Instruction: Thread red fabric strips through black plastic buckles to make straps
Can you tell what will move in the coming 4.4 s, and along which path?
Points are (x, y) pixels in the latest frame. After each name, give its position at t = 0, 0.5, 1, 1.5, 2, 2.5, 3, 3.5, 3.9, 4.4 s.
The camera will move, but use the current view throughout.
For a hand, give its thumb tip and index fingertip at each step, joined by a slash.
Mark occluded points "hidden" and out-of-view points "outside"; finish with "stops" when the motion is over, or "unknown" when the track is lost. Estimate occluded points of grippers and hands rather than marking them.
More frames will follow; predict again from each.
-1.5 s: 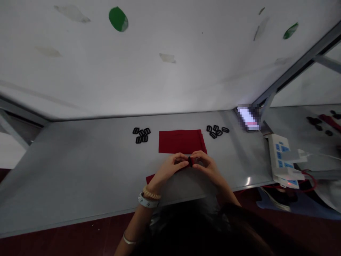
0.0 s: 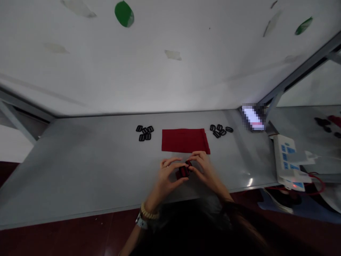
red fabric strip with black buckles: (184, 171) (185, 166) (185, 169) (185, 166) (182, 167) (180, 165) (180, 165) (178, 167) stops
left hand: (188, 177)/(186, 165) (183, 170)/(183, 159) (187, 173)/(187, 161) (184, 168)/(182, 159) (184, 168)/(183, 162) (182, 167)/(181, 161) (184, 168)/(183, 161) (184, 170)/(182, 162) (184, 171)/(183, 165) (182, 170)/(183, 164)
right hand: (190, 166)/(188, 162) (191, 164)/(190, 160) (187, 164)/(194, 162) (184, 170)/(183, 162) (182, 168)/(181, 164) (182, 168)/(179, 161) (186, 163)/(187, 163) (187, 163)/(189, 161) (188, 164)/(189, 164) (189, 164)/(186, 166)

